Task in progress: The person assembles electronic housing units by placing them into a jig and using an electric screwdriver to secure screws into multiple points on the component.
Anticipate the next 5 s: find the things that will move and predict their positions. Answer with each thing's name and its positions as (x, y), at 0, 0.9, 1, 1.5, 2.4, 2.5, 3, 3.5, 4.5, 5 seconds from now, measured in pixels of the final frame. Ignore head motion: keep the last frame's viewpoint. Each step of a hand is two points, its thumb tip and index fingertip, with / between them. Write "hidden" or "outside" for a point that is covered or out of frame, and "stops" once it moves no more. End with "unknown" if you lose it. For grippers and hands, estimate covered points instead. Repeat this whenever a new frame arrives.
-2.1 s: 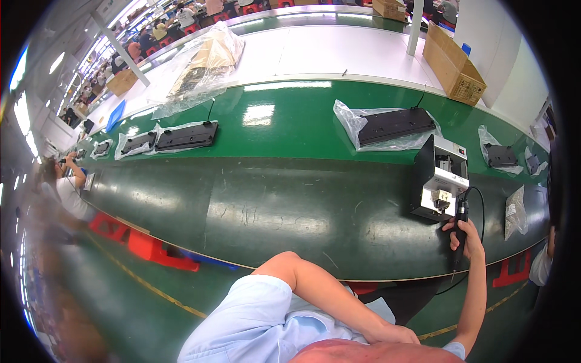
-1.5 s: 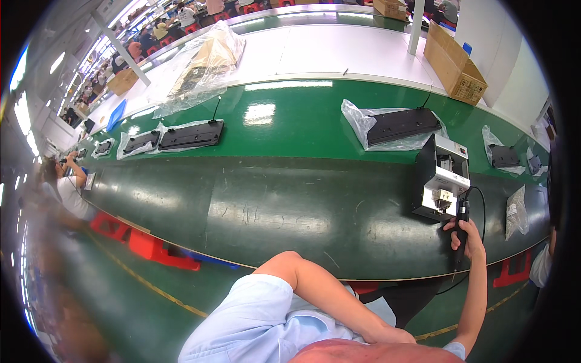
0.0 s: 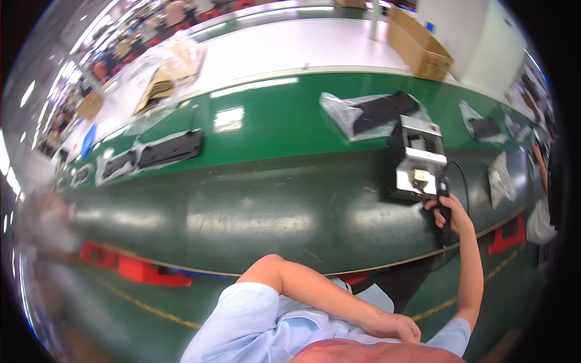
left hand: (412, 345)/(411, 350) (401, 347)/(396, 356) (401, 346)/(395, 353) (414, 308)/(409, 307) (320, 188)/(319, 186) (319, 187)/(318, 184) unknown
right hand: (443, 197)/(437, 199) (436, 199)/(429, 200) (436, 199)/(429, 200) (446, 198)/(440, 198) (462, 197)/(452, 190) stops

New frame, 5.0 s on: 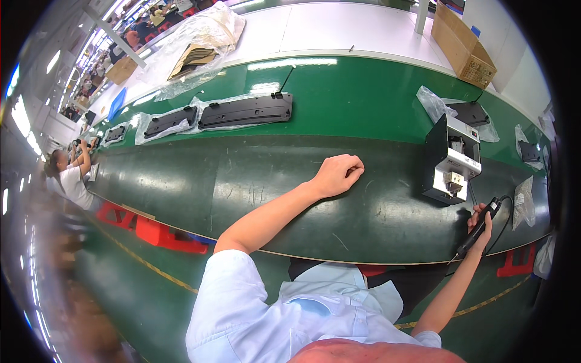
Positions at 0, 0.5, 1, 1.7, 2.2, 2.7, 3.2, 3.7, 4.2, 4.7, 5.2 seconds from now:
black corded electric screwdriver: (478, 227) (478, 227) (477, 228) (478, 229) (479, 232) (480, 228) (479, 231) (477, 226) (510, 253) (493, 189) (472, 203)
black keyboard housing on plastic bag: (246, 111) (246, 111) (246, 111) (267, 102) (326, 97) (343, 100) stops
black keyboard housing on plastic bag: (171, 122) (171, 122) (171, 122) (171, 122) (171, 122) (186, 116) (236, 102) (395, 222) (426, 232) (415, 229) (408, 227)
left hand: (360, 171)/(359, 169) (359, 171)/(358, 169) (332, 144)/(332, 142) (269, 108)/(268, 99) (294, 109)/(300, 90) (194, 126)/(194, 107) (222, 114)/(231, 98) (393, 249)/(413, 237) (396, 251)/(411, 214) (400, 256)/(413, 214) (399, 255)/(414, 215)

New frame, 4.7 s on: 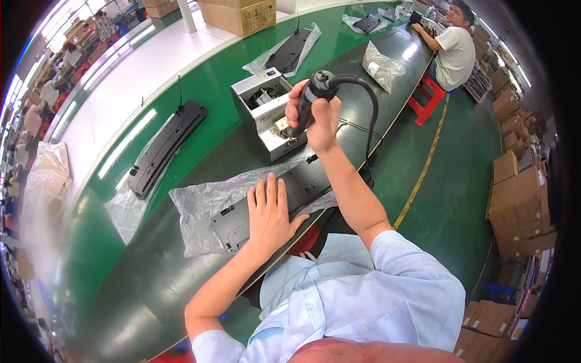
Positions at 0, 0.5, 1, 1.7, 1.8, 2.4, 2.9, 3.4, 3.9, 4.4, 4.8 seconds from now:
black corded electric screwdriver: (310, 103) (302, 133) (310, 125) (340, 152) (339, 156) (339, 112) (341, 115) (335, 112) (306, 90) (376, 134) (369, 139)
black keyboard housing on plastic bag: (277, 200) (273, 203) (274, 207) (276, 212) (278, 212) (280, 201) (280, 198) (282, 195) (281, 200) (284, 195) (290, 193)
right hand: (322, 102)/(293, 96) (316, 128)/(287, 129) (321, 123)/(290, 122) (363, 155)/(319, 146) (358, 160)/(320, 151) (356, 121)/(314, 111) (353, 109)/(322, 109) (344, 102)/(323, 111) (320, 86)/(292, 90) (398, 135)/(356, 129) (388, 142)/(353, 141)

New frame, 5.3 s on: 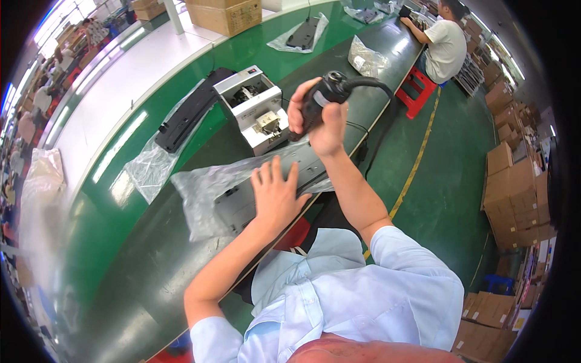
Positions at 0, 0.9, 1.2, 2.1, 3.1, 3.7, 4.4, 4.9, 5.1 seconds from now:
black corded electric screwdriver: (319, 103) (270, 129) (272, 128) (303, 123) (304, 104) (221, 191) (186, 213) (182, 215) (178, 220)
black keyboard housing on plastic bag: (281, 184) (286, 182) (287, 183) (292, 184) (293, 198) (285, 203) (281, 210) (274, 215) (272, 217)
left hand: (305, 196)/(292, 165) (267, 221)/(246, 198) unknown
right hand: (337, 109)/(297, 98) (279, 120)/(255, 127) (281, 118)/(258, 127) (321, 118)/(284, 119) (328, 109)/(283, 99) (233, 199)/(208, 185) (193, 226)/(185, 222) (188, 224)/(176, 214) (180, 229)/(178, 225)

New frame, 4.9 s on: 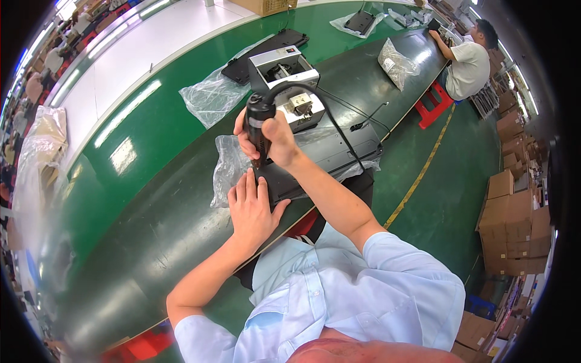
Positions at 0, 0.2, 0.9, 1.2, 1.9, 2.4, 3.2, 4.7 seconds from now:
black corded electric screwdriver: (258, 125) (249, 132) (315, 87) (300, 157) (277, 193) (369, 117) (359, 120) (361, 120)
black keyboard housing on plastic bag: (313, 163) (312, 164) (306, 171) (303, 171) (298, 176) (238, 196) (139, 151) (169, 122)
black keyboard housing on plastic bag: hidden hidden (65, 261) (65, 261) (65, 261) (65, 261) (65, 261) (78, 231)
left hand: (285, 201)/(261, 179) (283, 203)/(259, 180) (276, 210)/(256, 182) (270, 213)/(254, 180) (262, 213)/(253, 178) (216, 227)/(199, 189) (160, 161)/(148, 131) (115, 207)/(107, 200)
right hand: (276, 123)/(241, 132) (260, 131)/(237, 143) (329, 80)/(301, 79) (328, 164)/(279, 150) (284, 209)/(250, 192) (389, 88)/(364, 97) (366, 98)/(352, 101) (367, 100)/(354, 103)

